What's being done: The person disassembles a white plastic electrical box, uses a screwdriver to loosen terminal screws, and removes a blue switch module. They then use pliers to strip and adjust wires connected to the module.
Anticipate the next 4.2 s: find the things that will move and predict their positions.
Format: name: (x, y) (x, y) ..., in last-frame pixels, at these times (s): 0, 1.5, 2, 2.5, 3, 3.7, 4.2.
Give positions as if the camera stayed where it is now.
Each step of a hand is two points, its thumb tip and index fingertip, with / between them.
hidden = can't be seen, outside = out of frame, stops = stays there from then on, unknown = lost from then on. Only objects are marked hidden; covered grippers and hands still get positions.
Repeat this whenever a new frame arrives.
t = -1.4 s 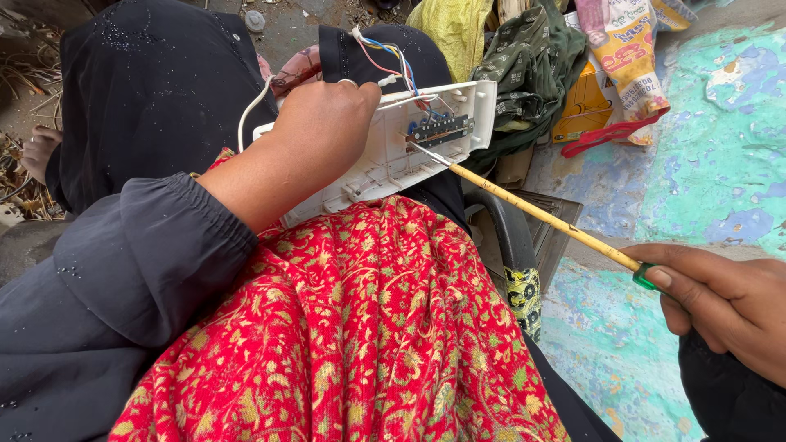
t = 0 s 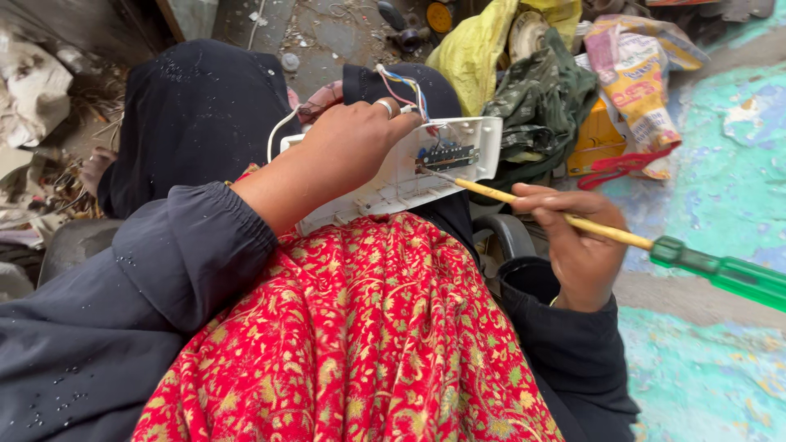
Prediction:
white plastic electrical box with wires and switch module: (393, 169) (388, 163) (418, 127) (418, 127) (418, 127) (418, 127) (423, 41)
long screwdriver with green handle and yellow shaft: (620, 236) (613, 227) (613, 216) (690, 226) (637, 206) (521, 152) (528, 148)
left hand: (379, 140)/(415, 114) (381, 141)/(408, 112) (526, 203)/(579, 133) (674, 254)/(736, 212) (659, 251)/(679, 205) (542, 203)/(577, 157) (458, 102)/(479, 49)
right hand: (542, 208)/(547, 204) (525, 196)/(535, 191) (535, 187)/(541, 177) (661, 217)/(655, 213) outside/(754, 288) (609, 267)/(565, 250) (621, 198)/(585, 196)

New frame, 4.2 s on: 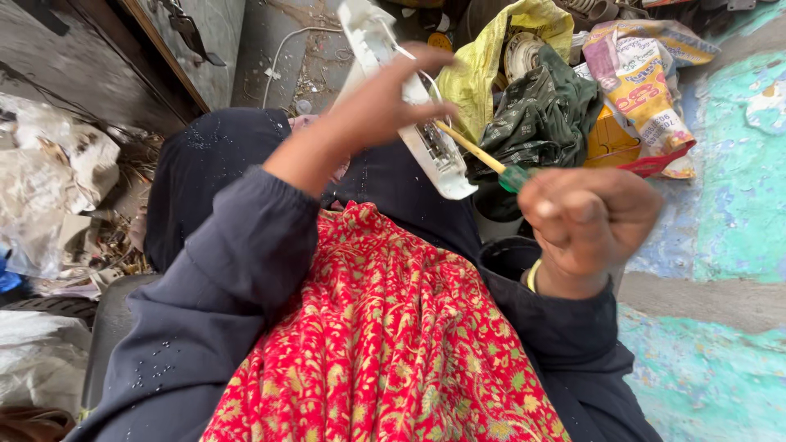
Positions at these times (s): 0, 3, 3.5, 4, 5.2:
white plastic electrical box with wires and switch module: (395, 86) (272, 184) (267, 191) stops
long screwdriver with green handle and yellow shaft: (497, 167) hidden hidden (481, 157) (473, 161)
left hand: (447, 131)/(459, 80) (260, 242)/(243, 219) stops

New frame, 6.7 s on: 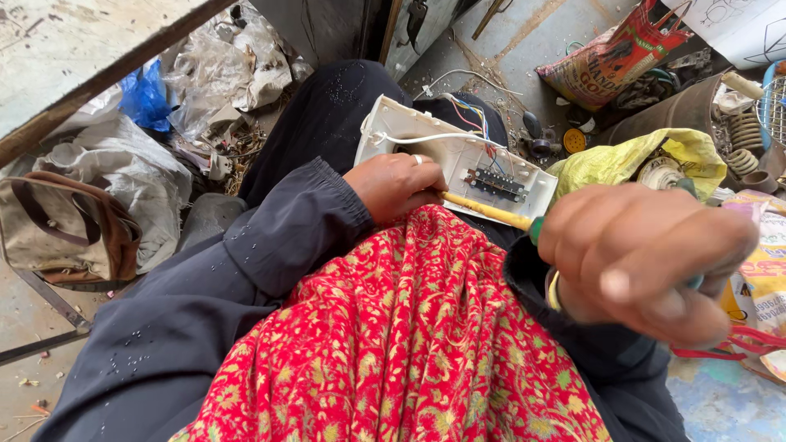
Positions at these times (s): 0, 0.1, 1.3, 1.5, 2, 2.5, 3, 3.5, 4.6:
long screwdriver with green handle and yellow shaft: (518, 221) (511, 241) (531, 191) (538, 181) (544, 180) (543, 186) (541, 195) (521, 200) (516, 204)
left hand: (434, 201)/(434, 191) (434, 204)/(432, 193) (449, 200)/(464, 183) (450, 197)/(462, 180) (455, 197)/(468, 182) (455, 198)/(470, 182) (452, 200)/(471, 184) (443, 201)/(450, 191) (442, 203)/(438, 187)
right hand: (675, 301)/(618, 283) (663, 360)/(606, 356) (533, 216)/(551, 178) (549, 204)/(563, 159) (564, 195)/(595, 160) (573, 202)/(602, 160) (592, 211)/(620, 164) (587, 227)/(718, 174) (636, 256)/(721, 212)

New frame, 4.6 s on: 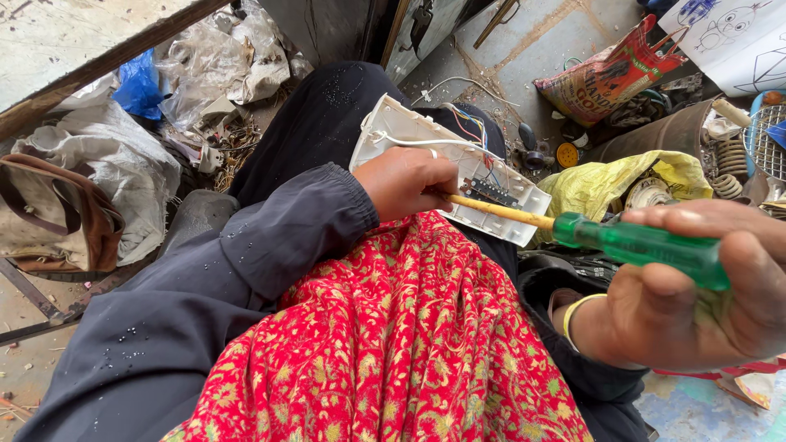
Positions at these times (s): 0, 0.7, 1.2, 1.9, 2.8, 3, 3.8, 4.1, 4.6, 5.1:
white plastic electrical box with wires and switch module: (452, 160) (457, 167) (457, 167) (455, 168) (457, 161) (456, 165) (457, 168) (455, 168) (465, 155) (478, 163)
long screwdriver with green handle and yellow shaft: (534, 220) (535, 210) (524, 217) (522, 212) (544, 206) (539, 206) (596, 191) (516, 174) (465, 187) (504, 211)
left hand: (447, 210)/(445, 193) (445, 206)/(443, 191) (438, 204)/(447, 194) (442, 208)/(439, 193) (440, 208)/(452, 192) (441, 207)/(447, 195) (420, 190)/(428, 188) (422, 190)/(417, 188) (433, 187)/(428, 173) (457, 197)/(455, 187)
right hand: (655, 281)/(747, 245) (620, 244)/(737, 233) (611, 267)/(698, 247) (607, 275)/(705, 258) (613, 240)/(754, 231) (594, 231)/(733, 213) (590, 183)/(605, 160) (506, 191)/(503, 166) (453, 195)/(462, 181) (491, 201)/(497, 186)

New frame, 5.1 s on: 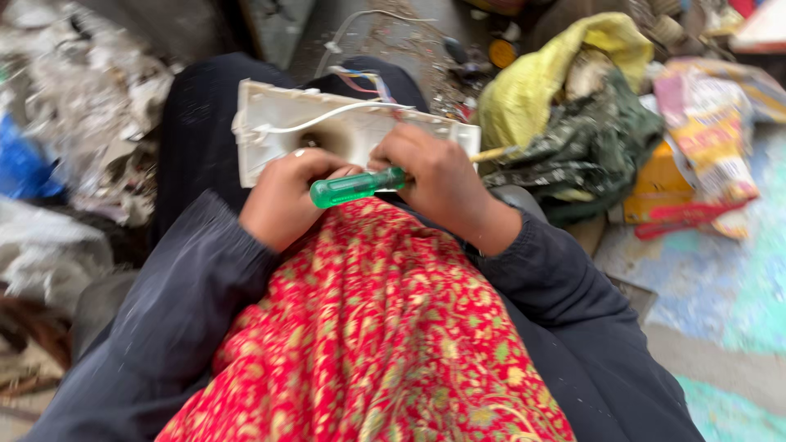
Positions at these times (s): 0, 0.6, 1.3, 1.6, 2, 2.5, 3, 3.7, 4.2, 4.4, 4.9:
white plastic electrical box with wires and switch module: (356, 138) (364, 140) (354, 134) (343, 136) (340, 135) (340, 137) (338, 137) (337, 138) (336, 138) (337, 138) (326, 135)
long screwdriver with green handle and yellow shaft: (405, 177) (637, 90) (652, 141) (576, 128) (556, 111) (549, 101) (552, 97) (550, 93) (550, 98) (552, 98) (483, 161)
left hand: (352, 183)/(348, 171) (334, 188)/(332, 174) (371, 166)/(373, 129) (373, 167)/(379, 137) (375, 161)/(382, 147) (367, 160)/(381, 143) (366, 160)/(380, 147) (367, 161)/(384, 146) (369, 160)/(383, 147) (367, 161)/(384, 145) (374, 165)/(389, 139)
right hand: (388, 171)/(384, 155) (628, 104)/(647, 86) (767, 105)/(740, 154) (764, 89)/(700, 124) (748, 96)/(663, 74) (738, 84)/(650, 75) (729, 76)/(641, 77) (727, 62)/(639, 75) (725, 71)/(636, 83) (726, 75)/(636, 83) (635, 218)/(582, 137)

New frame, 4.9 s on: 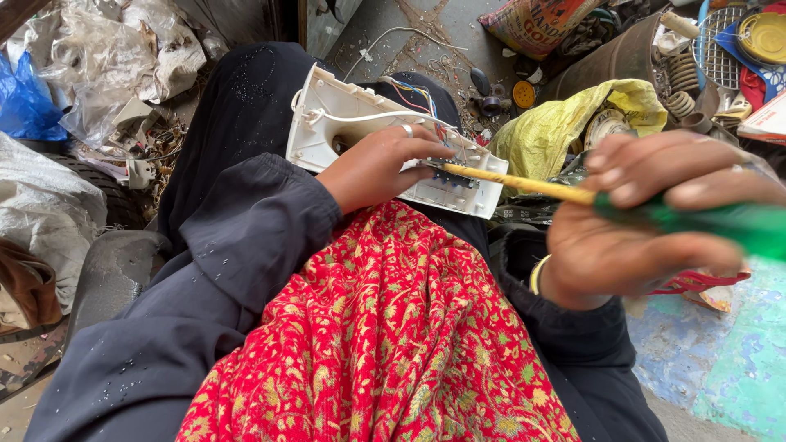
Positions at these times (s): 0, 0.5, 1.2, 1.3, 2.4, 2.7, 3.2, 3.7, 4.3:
white plastic electrical box with wires and switch module: (393, 138) (396, 136) (407, 135) (409, 136) (415, 148) (412, 148) (415, 148) (416, 150) (422, 145)
long screwdriver with green handle and yellow shaft: (575, 194) (561, 173) (579, 195) (578, 183) (573, 153) (586, 116) (599, 138) (595, 167) (613, 171)
left hand: (430, 176)/(452, 155) (457, 177)/(479, 153) (460, 180)/(471, 161) (463, 179)/(472, 158) (458, 174)/(471, 158) (465, 165)/(471, 149) (462, 169)/(471, 155) (459, 177)/(469, 160) (470, 169)/(486, 152)
right hand: (724, 271)/(674, 193) outside/(735, 214) outside outside outside/(698, 147) outside/(718, 74) outside/(738, 93) outside/(708, 156) outside/(784, 144)

